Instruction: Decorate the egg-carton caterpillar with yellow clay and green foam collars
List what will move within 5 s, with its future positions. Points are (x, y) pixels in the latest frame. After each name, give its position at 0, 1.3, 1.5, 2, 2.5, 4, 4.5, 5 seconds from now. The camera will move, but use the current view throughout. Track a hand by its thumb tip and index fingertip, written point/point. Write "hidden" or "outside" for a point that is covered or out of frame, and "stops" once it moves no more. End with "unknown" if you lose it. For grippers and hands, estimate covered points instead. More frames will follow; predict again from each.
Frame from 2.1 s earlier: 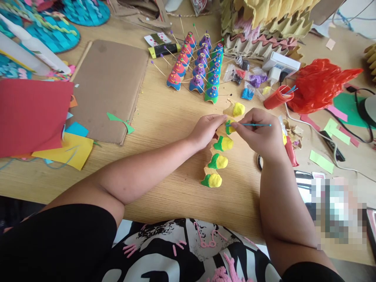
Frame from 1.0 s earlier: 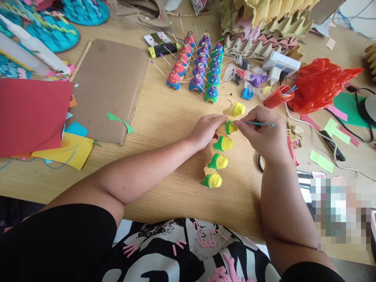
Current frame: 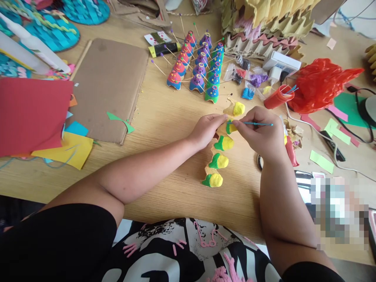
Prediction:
right hand: (230, 122)/(243, 127) (230, 119)/(245, 125) (231, 117)/(245, 124) (233, 113)/(245, 122) (232, 116)/(245, 124) (231, 112)/(244, 122) stops

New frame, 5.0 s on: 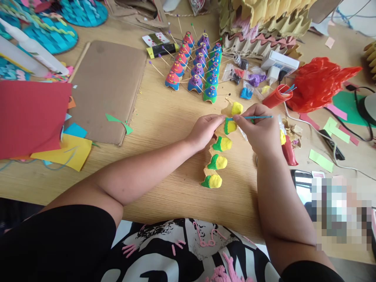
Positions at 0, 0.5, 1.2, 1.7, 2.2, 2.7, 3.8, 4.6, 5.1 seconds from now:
yellow and green egg-carton caterpillar: (222, 145) (219, 135) (216, 133) (217, 133) (217, 133) (217, 133) (215, 135) stops
thin blue sculpting tool: (250, 118) (265, 113) (247, 123) (244, 129) (241, 131) (244, 127) stops
left hand: (225, 114)/(224, 126) (219, 105)/(223, 113) (214, 107)/(224, 110) (215, 106)/(225, 103) (215, 105)/(227, 105) (215, 106)/(224, 106) (213, 107)/(224, 107) (217, 110)/(219, 115) (217, 111)/(217, 115)
right hand: (230, 111)/(243, 121) (254, 103)/(258, 115) (235, 120)/(237, 123) (225, 123)/(228, 128) (221, 124)/(228, 130) (224, 121)/(230, 128) (226, 122)/(229, 127) (226, 121)/(232, 128) (228, 120)/(233, 128)

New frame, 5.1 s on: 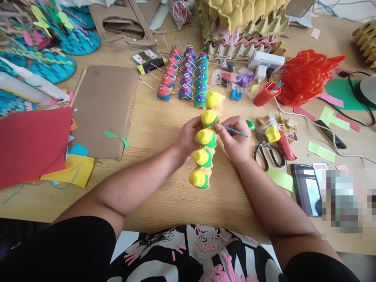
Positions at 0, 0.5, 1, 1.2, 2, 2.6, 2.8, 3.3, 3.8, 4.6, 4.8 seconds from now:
thin blue sculpting tool: (232, 130) (233, 130) (234, 128) (234, 128) (236, 126) (236, 126) (236, 126) stops
right hand: (215, 125)/(223, 130) (215, 124)/(222, 130) (218, 123)/(223, 128) (218, 123)/(224, 128) (221, 122)/(225, 127) (220, 123)/(226, 127) (222, 122)/(227, 126) (221, 123)/(228, 125) (225, 120)/(231, 126) (224, 120)/(231, 125) (227, 118)/(234, 125)

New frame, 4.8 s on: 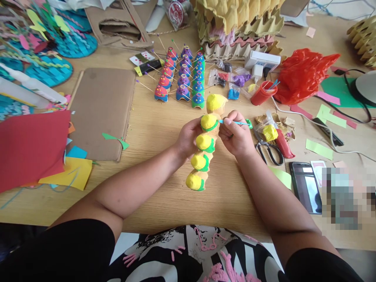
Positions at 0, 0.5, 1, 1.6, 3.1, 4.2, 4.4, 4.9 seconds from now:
yellow and green egg-carton caterpillar: (206, 143) (206, 143) (207, 144) (207, 145) (211, 144) (216, 151) stops
thin blue sculpting tool: (234, 123) (234, 124) (234, 122) (236, 122) (248, 118) (241, 122) (240, 123) (239, 125)
left hand: (207, 118)/(208, 123) (206, 117)/(208, 122) (207, 118)/(208, 123) (208, 118)/(210, 122) (212, 112)/(213, 123) (219, 123)/(217, 133) stops
right hand: (224, 118)/(231, 124) (223, 119)/(231, 125) (222, 121)/(230, 125) (224, 118)/(232, 124) (236, 108)/(241, 118) (222, 124)/(224, 127) (222, 125)/(223, 126) (224, 126)/(219, 127)

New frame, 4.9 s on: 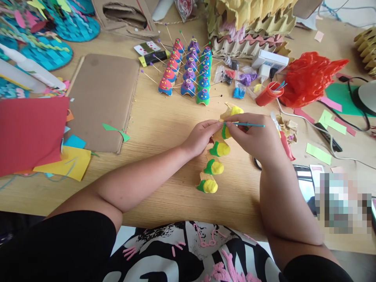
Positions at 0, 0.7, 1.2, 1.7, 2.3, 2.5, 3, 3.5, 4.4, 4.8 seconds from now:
yellow and green egg-carton caterpillar: (219, 150) (218, 150) (217, 149) (211, 142) stops
thin blue sculpting tool: (245, 125) (244, 125) (255, 123) (257, 118) (247, 123) stops
left hand: (225, 121)/(220, 131) (227, 123)/(218, 133) (226, 120)/(214, 131) (215, 110)/(219, 122) (213, 113)/(217, 121) (213, 113)/(219, 121) (213, 113)/(217, 121) stops
right hand: (230, 125)/(225, 125) (229, 126)/(222, 125) (233, 116)/(226, 114) (243, 114)/(236, 119) (236, 121)/(231, 125) (234, 122)/(229, 125) (232, 121)/(228, 115) (232, 120)/(231, 120) (231, 117)/(228, 118) (231, 116)/(230, 117)

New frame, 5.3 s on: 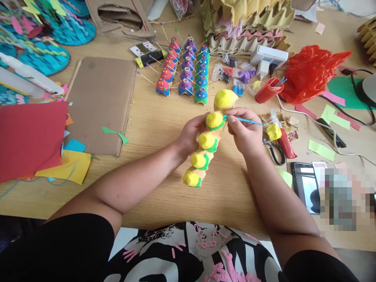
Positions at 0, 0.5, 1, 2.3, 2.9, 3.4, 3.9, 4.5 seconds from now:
right hand: (227, 115)/(227, 115) (235, 114)/(230, 112) (227, 121)/(230, 119) (231, 118)/(243, 120) (228, 119)/(237, 121) stops

